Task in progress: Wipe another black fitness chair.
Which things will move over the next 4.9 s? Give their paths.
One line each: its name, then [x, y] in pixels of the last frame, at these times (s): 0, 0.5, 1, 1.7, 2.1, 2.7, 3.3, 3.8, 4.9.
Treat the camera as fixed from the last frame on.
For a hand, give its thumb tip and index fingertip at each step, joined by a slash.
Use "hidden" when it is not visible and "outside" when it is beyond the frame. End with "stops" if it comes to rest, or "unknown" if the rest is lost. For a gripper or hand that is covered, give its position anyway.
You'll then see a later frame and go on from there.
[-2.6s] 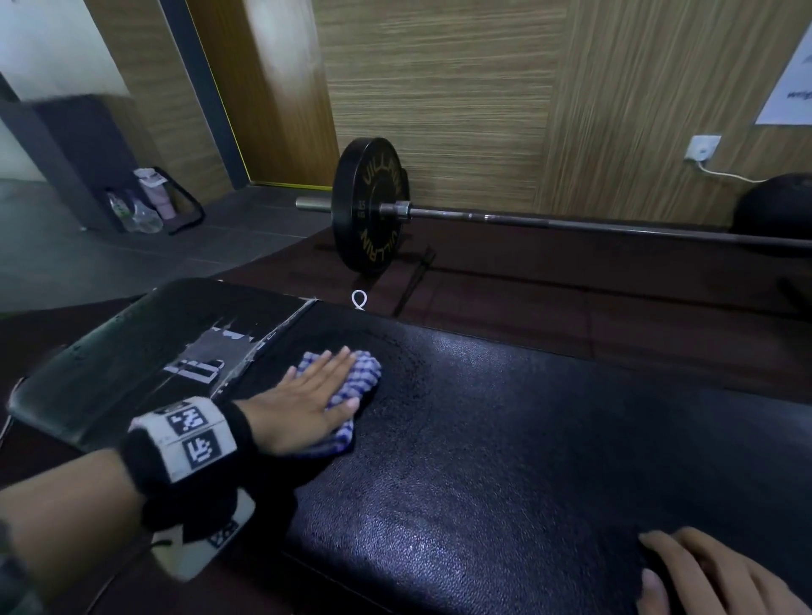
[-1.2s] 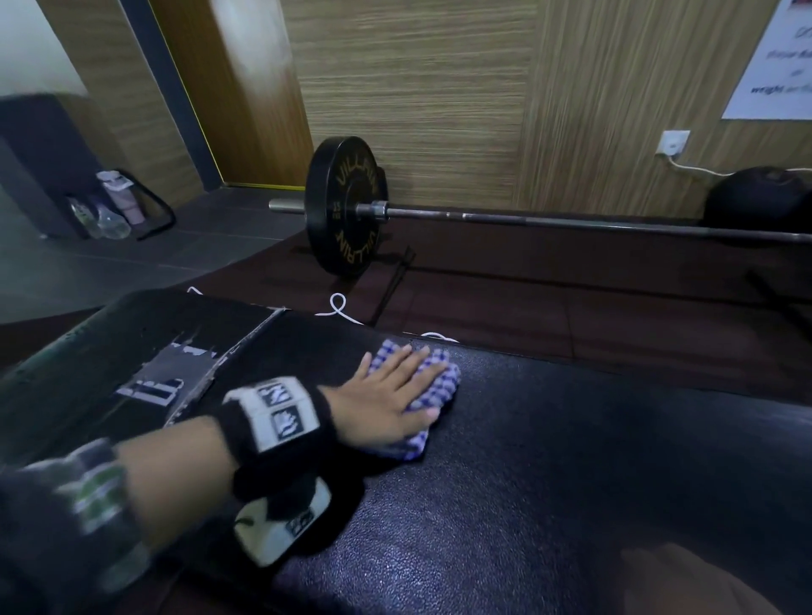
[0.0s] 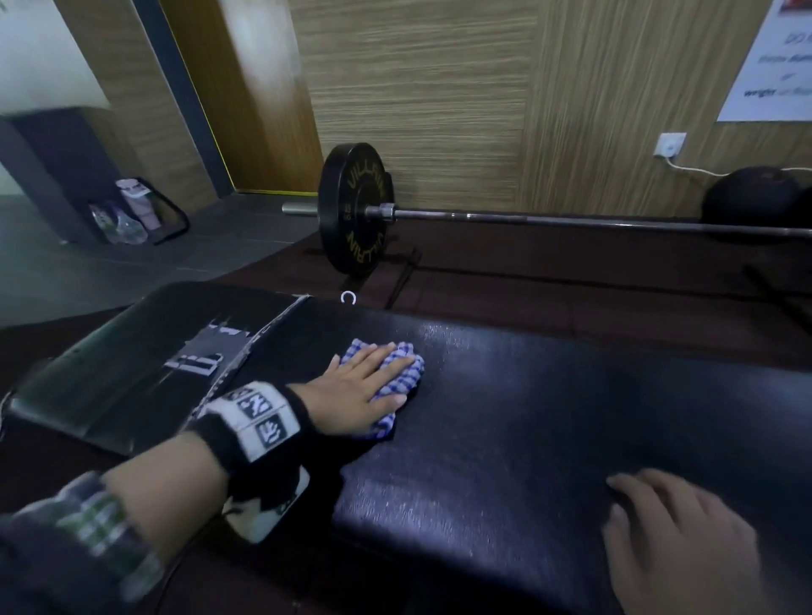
blue and white checkered cloth: hidden [380, 378] [394, 345] [386, 353] [433, 335] [354, 331] [317, 324] [380, 332] [259, 362]

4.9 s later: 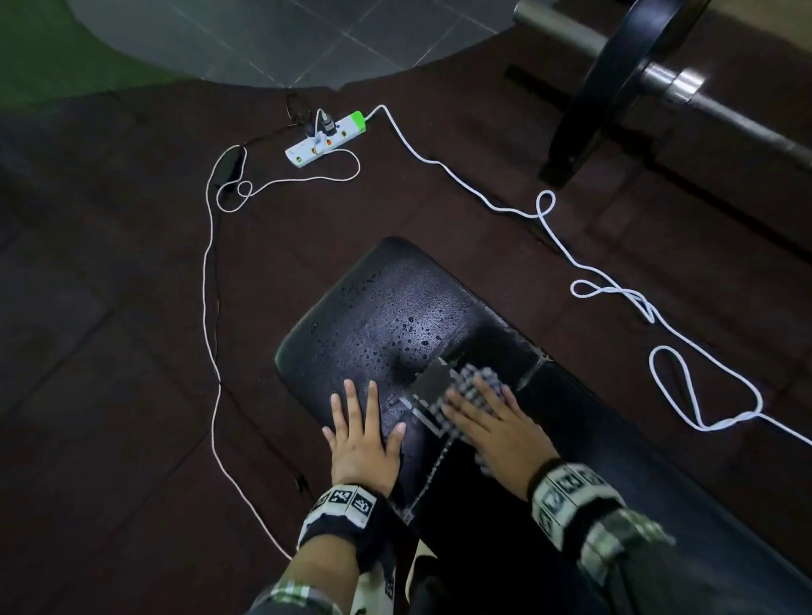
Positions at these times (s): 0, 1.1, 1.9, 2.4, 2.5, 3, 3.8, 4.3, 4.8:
blue and white checkered cloth: [477, 408] [519, 369] [501, 388] [461, 468] [480, 458] [453, 463] [479, 501] [401, 488] [383, 455]
left hand: [400, 424]/[364, 385] [401, 423]/[370, 382] [354, 383]/[341, 337] [343, 384]/[336, 338] [343, 384]/[337, 338] [342, 385]/[336, 338] stops
right hand: [492, 476]/[450, 406] [508, 412]/[496, 357] [484, 405]/[483, 369] [461, 515]/[417, 458] [480, 511]/[441, 444] [448, 502]/[415, 448] [462, 522]/[457, 474] [398, 526]/[363, 484] [371, 497]/[348, 450]

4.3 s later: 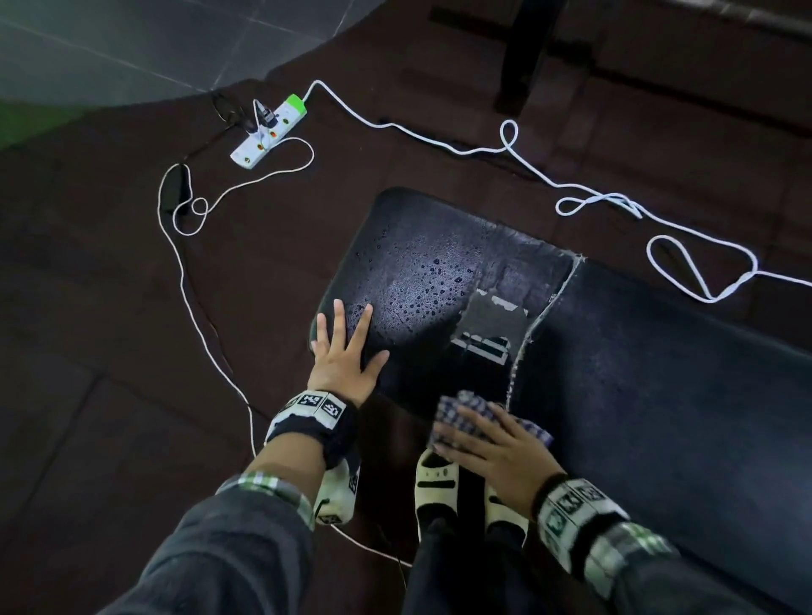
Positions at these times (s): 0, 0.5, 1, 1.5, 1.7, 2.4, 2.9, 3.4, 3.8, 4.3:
blue and white checkered cloth: [480, 427] [451, 403] [479, 385] [482, 374] [429, 344] [407, 364] [426, 334] [463, 378] [438, 292] [411, 320]
left hand: [385, 350]/[366, 305] [384, 352]/[367, 306] [384, 352]/[367, 307] [344, 344]/[325, 308] [343, 346]/[324, 308] [342, 346]/[324, 307] [343, 348]/[324, 308] [341, 323]/[325, 289] stops
right hand: [490, 463]/[441, 437] [454, 445]/[416, 410] [459, 414]/[440, 379] [470, 397]/[455, 356] [416, 385]/[391, 333] [414, 419]/[373, 372] [418, 383]/[388, 325] [459, 428]/[419, 383] [440, 334]/[406, 288] [427, 380]/[380, 328]

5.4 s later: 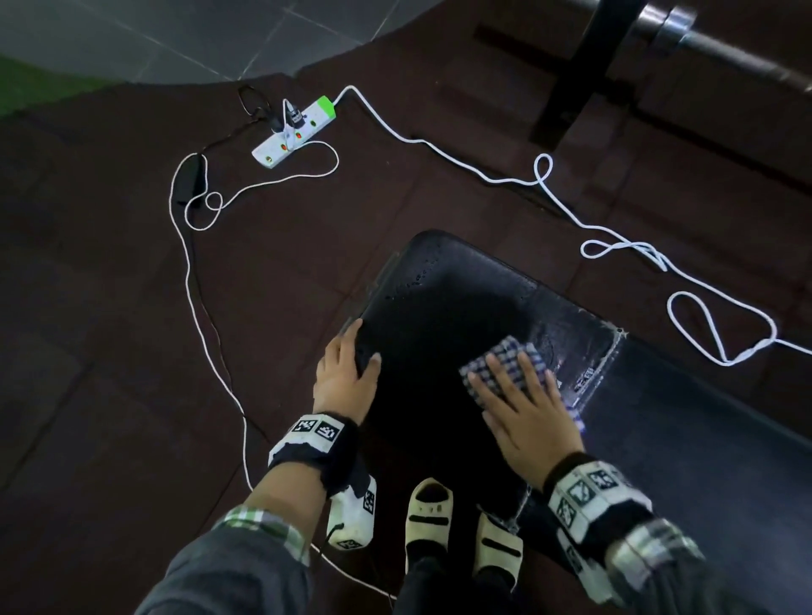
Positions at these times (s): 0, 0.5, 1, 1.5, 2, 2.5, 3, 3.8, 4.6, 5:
blue and white checkered cloth: [513, 380] [495, 284] [501, 340] [540, 344] [521, 294] [533, 297] [528, 299] [457, 256] [428, 264] [477, 264]
left hand: [374, 354]/[355, 316] [380, 347]/[356, 311] [379, 347]/[354, 311] [379, 348]/[354, 313] [392, 341]/[358, 315] [394, 336]/[355, 315] [380, 350]/[356, 313] stops
right hand: [487, 409]/[473, 370] [482, 304]/[466, 266] [478, 368]/[462, 331] [516, 381]/[501, 331] [518, 283]/[520, 255] [534, 281]/[537, 270] [530, 284]/[532, 270] [454, 246]/[446, 222] [416, 300]/[391, 278] [467, 298]/[435, 263]

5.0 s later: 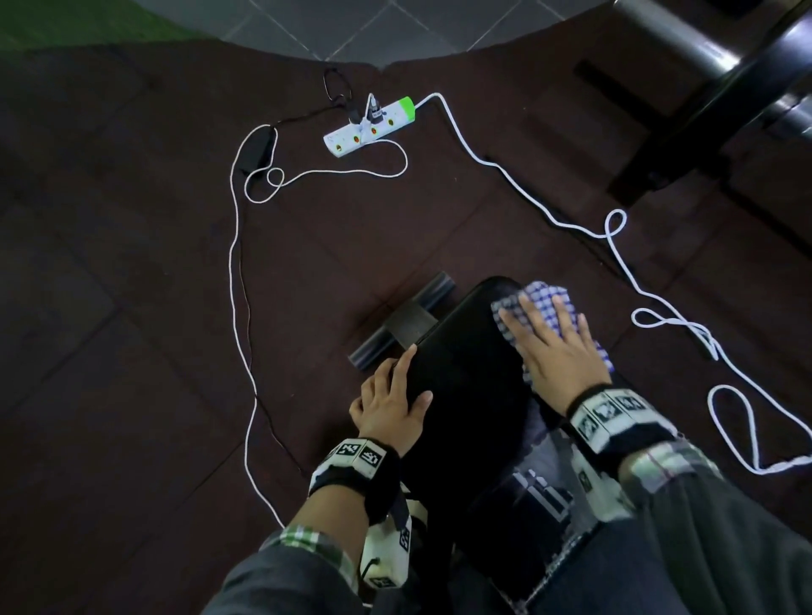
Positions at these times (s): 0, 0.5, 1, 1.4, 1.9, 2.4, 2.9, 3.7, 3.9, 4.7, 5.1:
blue and white checkered cloth: [546, 328] [523, 366] [451, 356] [523, 352] [506, 402] [453, 386] [468, 405] [404, 410] [425, 464] [458, 431] [414, 432]
left hand: [426, 389]/[407, 344] [425, 389]/[407, 344] [392, 405]/[385, 366] [391, 405]/[384, 366] [391, 405]/[385, 365] [391, 405]/[385, 365] [496, 407]/[466, 372] [418, 404]/[378, 368] [458, 464]/[419, 427] [496, 441]/[468, 396] [438, 424]/[400, 394]
right hand: [526, 360]/[501, 314] [504, 402]/[477, 358] [437, 396]/[410, 365] [505, 381]/[483, 339] [504, 451]/[460, 406] [443, 435]/[414, 401] [558, 404]/[559, 358] [556, 406]/[560, 359] [556, 405]/[557, 360] [557, 405]/[562, 359] [555, 405]/[565, 360]

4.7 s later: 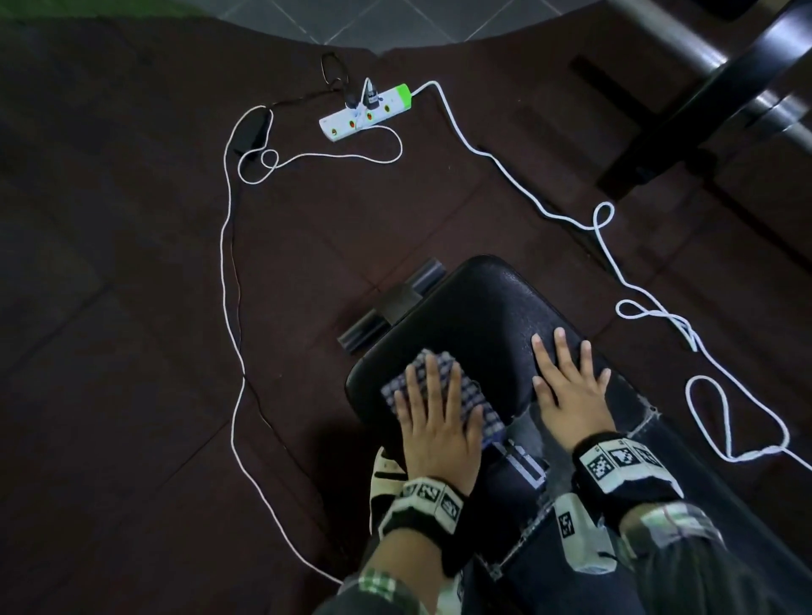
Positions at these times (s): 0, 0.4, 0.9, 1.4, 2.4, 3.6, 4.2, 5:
blue and white checkered cloth: [441, 402] [398, 401] [495, 371] [557, 343] [579, 357] [496, 266] [464, 280] [397, 340]
left hand: [477, 411]/[452, 369] [422, 393]/[386, 365] [493, 373]/[492, 324] [416, 363]/[390, 329] [418, 370]/[393, 336] [497, 272]/[493, 245] [476, 274]/[456, 249] [411, 333]/[388, 313]
right hand: [537, 379]/[543, 334] [535, 379]/[546, 335] [535, 366]/[539, 332] [533, 349]/[534, 313] [576, 327]/[565, 328] [518, 262]/[506, 237] [538, 312]/[538, 292] [551, 343]/[564, 310]

